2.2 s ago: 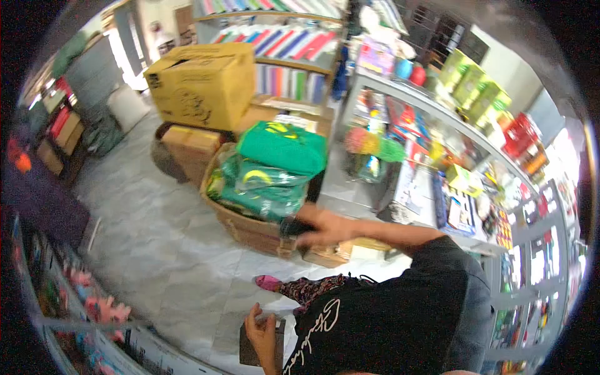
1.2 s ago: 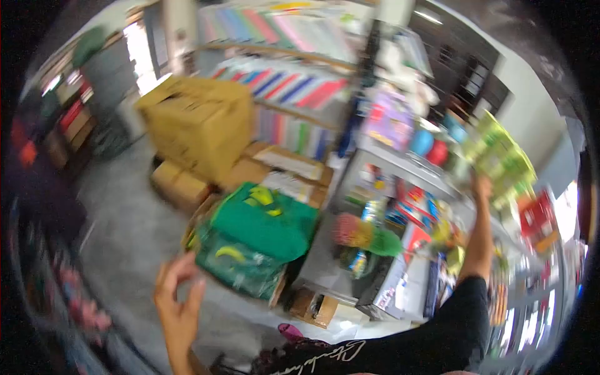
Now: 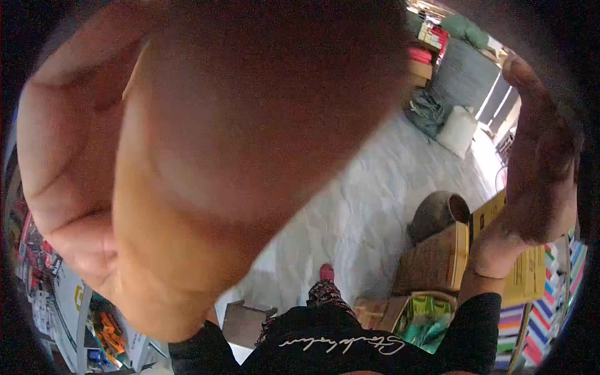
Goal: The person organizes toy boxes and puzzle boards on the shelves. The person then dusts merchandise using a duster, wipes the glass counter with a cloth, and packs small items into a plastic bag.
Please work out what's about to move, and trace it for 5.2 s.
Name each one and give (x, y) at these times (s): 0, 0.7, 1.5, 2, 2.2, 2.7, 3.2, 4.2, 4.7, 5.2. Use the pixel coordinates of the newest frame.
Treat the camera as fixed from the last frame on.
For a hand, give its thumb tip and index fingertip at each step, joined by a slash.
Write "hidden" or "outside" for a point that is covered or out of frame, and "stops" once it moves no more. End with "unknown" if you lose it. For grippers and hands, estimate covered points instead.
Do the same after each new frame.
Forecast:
blue building-block toy box: hidden hidden hidden hidden (71, 193) (71, 193) (70, 186) (78, 145) (76, 139) (76, 139)
green and yellow building-block toy box: hidden hidden hidden hidden (69, 206) (69, 206) (69, 206) (69, 206) (73, 202) (68, 182)
right hand: (553, 163)/(558, 107) (396, 31)/(398, 20) (325, 6)/(325, 3) (275, 43)/(273, 42) (259, 63)/(258, 62) (180, 117)/(176, 117) (75, 189)/(63, 177) (82, 138)/(76, 129) (55, 201)/(49, 199) (68, 174)/(59, 168)

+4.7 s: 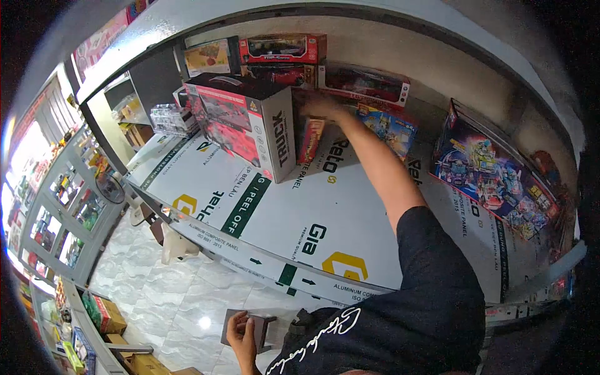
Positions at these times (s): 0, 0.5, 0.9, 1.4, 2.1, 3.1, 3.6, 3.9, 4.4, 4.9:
blue building-block toy box: (389, 129) (389, 129) (389, 129) (389, 129) (480, 237) (502, 264) (492, 257) (463, 235) (454, 216) (493, 208)
green and yellow building-block toy box: (311, 137) (328, 123) (324, 123) (329, 127) (427, 200) (446, 223) (444, 214) (410, 203) (387, 192) (448, 181)
red toy truck box: (242, 125) (242, 125) (242, 125) (242, 125) (249, 126) (330, 114) (330, 113) (326, 109) (334, 109) (334, 109)
left hand: (252, 321)/(246, 314) (254, 309)/(248, 300) (258, 309)/(253, 300) (248, 315)/(243, 306) (243, 126)/(251, 69) (370, 117)/(392, 86) (376, 120)/(395, 85) (390, 153)/(382, 109) (367, 190)/(361, 166) (428, 180)/(425, 159)
right hand: (297, 105)/(295, 94) (338, 117)/(335, 96) (300, 122)/(315, 81) (342, 129)/(350, 100) (452, 218)/(455, 183) (470, 248)/(483, 213) (467, 235)/(475, 202) (435, 215)/(440, 180) (470, 237)/(474, 188) (510, 226)/(512, 212)

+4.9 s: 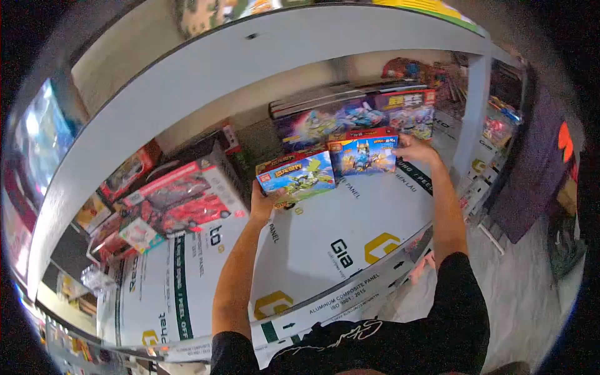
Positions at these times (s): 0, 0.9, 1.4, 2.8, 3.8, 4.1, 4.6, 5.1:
blue building-block toy box: (364, 154) (376, 147) stops
green and yellow building-block toy box: (296, 177) (318, 159) (340, 165) hidden hidden hidden hidden hidden
pink toy kitchen set pack: (499, 129) (499, 129) (499, 129) (499, 129) (497, 119) (496, 124) (483, 124) (471, 120)
left hand: (283, 190)/(270, 176) (295, 193)/(273, 178) (390, 259)/(387, 240) (509, 142)/(507, 135) (500, 133)/(494, 123) (494, 136)/(492, 132) (481, 137)/(479, 134) (472, 133)/(469, 125)
right hand: (391, 151)/(386, 138) (399, 160)/(407, 146) (416, 238)/(417, 233) (539, 166)/(538, 161) (521, 71)/(521, 64) (521, 70)/(521, 63) (519, 70)/(522, 65) (490, 103)/(490, 98)

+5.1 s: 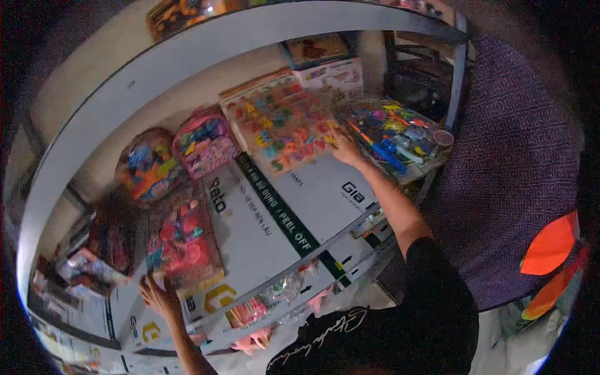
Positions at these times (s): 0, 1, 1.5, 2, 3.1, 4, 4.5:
pink toy kitchen set pack: (184, 242) (179, 246) (204, 253) (373, 133) (395, 125) stops
left hand: (162, 279)/(148, 272) (152, 284)/(151, 282) (157, 295)/(156, 278) (327, 142)/(322, 132) (261, 236)/(259, 221) (248, 186)/(236, 179) (269, 145)/(249, 144)
right hand: (327, 143)/(329, 130) (199, 256)/(209, 240) (257, 252)/(253, 233) (404, 228)/(400, 220) (323, 123)/(325, 108) (306, 114)/(309, 105) (303, 113)/(313, 99)

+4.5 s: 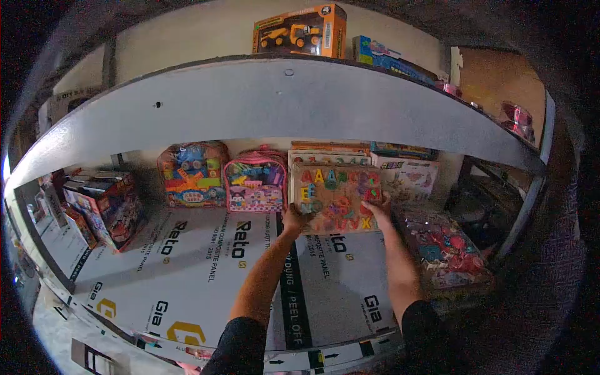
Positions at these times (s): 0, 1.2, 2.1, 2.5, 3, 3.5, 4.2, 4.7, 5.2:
stack of wooden alphabet puzzle boards: (337, 197) (157, 297) (161, 297) stops
stack of number puzzle boards: hidden (321, 184) (321, 184) (321, 184) (321, 184) (324, 182) (327, 190) (317, 226) (297, 292)
left hand: (316, 218)/(297, 207) (102, 286)/(114, 293) (103, 294)/(103, 293) (112, 301)/(102, 279) (200, 348)/(182, 321) (266, 341)/(250, 328) (264, 340)/(251, 333) (264, 343)/(251, 330) (274, 361)/(264, 342)
right hand: (363, 202)/(379, 190) (180, 296)/(187, 296) (206, 294)/(222, 301) (210, 294)/(231, 298) (316, 209)/(325, 187) (314, 181)/(317, 147) (324, 185)/(319, 161) (322, 201)/(319, 184) (275, 268)/(267, 256)

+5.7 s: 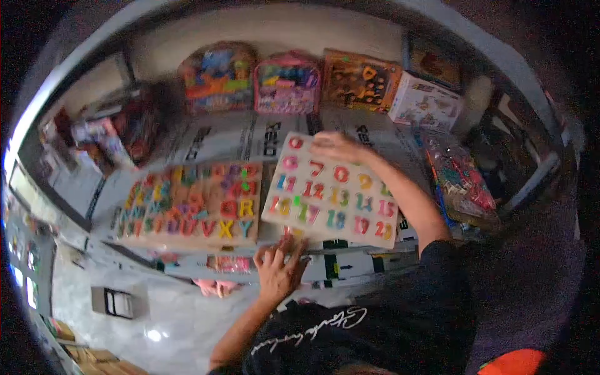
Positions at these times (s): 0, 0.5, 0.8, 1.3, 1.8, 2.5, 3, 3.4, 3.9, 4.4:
stack of number puzzle boards: (333, 192) (334, 198) (334, 198) (329, 196) (304, 239) hidden hidden hidden hidden hidden
left hand: (304, 263)/(302, 242) (285, 260)/(287, 246) (280, 259)/(281, 246) (270, 246)/(265, 228) (242, 360)/(235, 354) outside outside outside outside outside
right hand: (314, 154)/(310, 143) (310, 168)/(307, 157) (304, 170)/(297, 159) (304, 171)/(300, 156) (306, 316)/(305, 311) (298, 345)/(300, 342) (298, 364)/(300, 363) outside outside outside

